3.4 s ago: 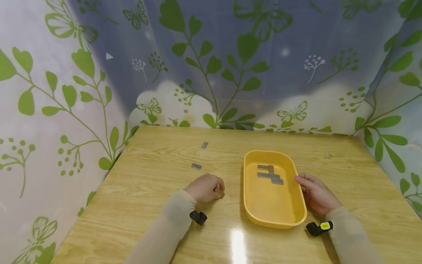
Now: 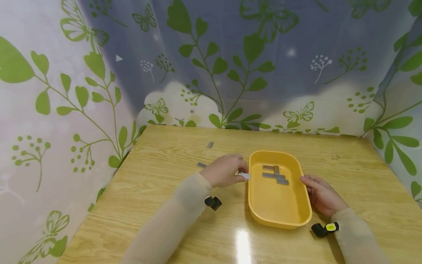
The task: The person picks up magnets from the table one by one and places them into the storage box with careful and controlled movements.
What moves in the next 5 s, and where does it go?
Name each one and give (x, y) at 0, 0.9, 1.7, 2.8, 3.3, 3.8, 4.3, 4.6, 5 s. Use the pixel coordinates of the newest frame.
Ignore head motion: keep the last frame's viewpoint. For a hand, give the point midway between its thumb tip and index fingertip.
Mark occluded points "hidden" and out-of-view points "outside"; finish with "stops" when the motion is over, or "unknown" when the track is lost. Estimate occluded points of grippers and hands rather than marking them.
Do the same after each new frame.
small gray rectangular magnet: (244, 175) (288, 179) hidden hidden hidden (278, 193) stops
left hand: (245, 176) (285, 180) (282, 184) (277, 179) (277, 179) (275, 183) stops

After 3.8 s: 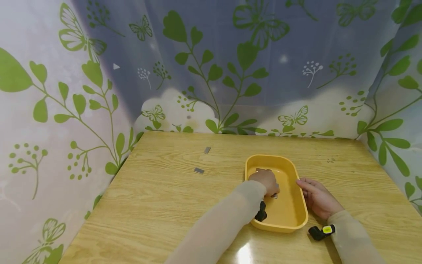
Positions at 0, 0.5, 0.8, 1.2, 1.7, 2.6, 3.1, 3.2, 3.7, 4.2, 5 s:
left hand: (272, 186) (271, 186) (271, 187) (271, 187) (282, 181) (216, 155) (202, 164) (203, 167) stops
right hand: (291, 181) (291, 181) (291, 181) (291, 181) (290, 180) (290, 180) (292, 180) (293, 180) (290, 172) stops

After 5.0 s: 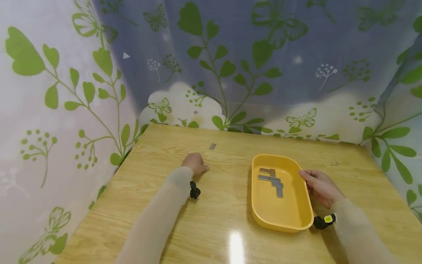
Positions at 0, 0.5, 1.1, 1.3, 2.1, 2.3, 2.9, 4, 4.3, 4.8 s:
small gray rectangular magnet: hidden hidden hidden (208, 176) (219, 190) (220, 193) (221, 194) (223, 191) stops
left hand: (206, 164) (207, 167) (208, 173) (208, 176) (217, 189) (219, 191) (219, 194) (222, 189) stops

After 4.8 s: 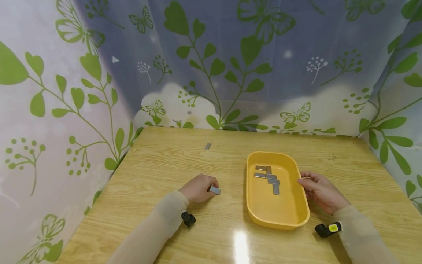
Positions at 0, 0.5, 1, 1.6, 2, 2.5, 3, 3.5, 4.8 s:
small gray rectangular magnet: (215, 191) (215, 191) (216, 191) (216, 190) (219, 188) (226, 183) (237, 181) (256, 184) (285, 198)
left hand: (217, 189) (218, 189) (217, 190) (218, 189) (221, 186) (227, 183) (238, 181) (254, 183) (279, 195)

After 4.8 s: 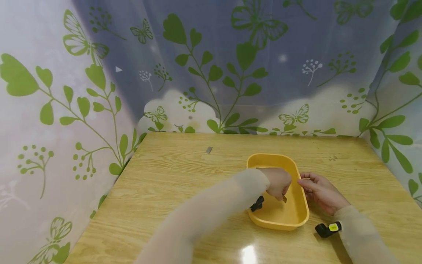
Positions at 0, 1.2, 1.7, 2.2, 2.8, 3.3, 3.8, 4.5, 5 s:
left hand: (279, 195) (273, 198) (272, 197) (272, 198) (277, 196) (277, 194) (280, 193) (261, 162) (216, 152)

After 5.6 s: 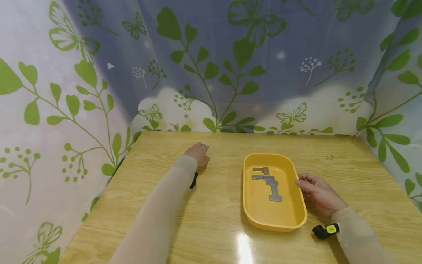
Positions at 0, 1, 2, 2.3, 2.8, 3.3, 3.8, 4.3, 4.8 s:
small gray rectangular magnet: (205, 149) (205, 149) (205, 149) (205, 149) (205, 149) (205, 149) (216, 182) (218, 184) (217, 185)
left hand: (209, 151) (212, 160) (214, 180) (213, 182) (214, 183) (212, 178) (216, 180) (219, 183) (217, 185)

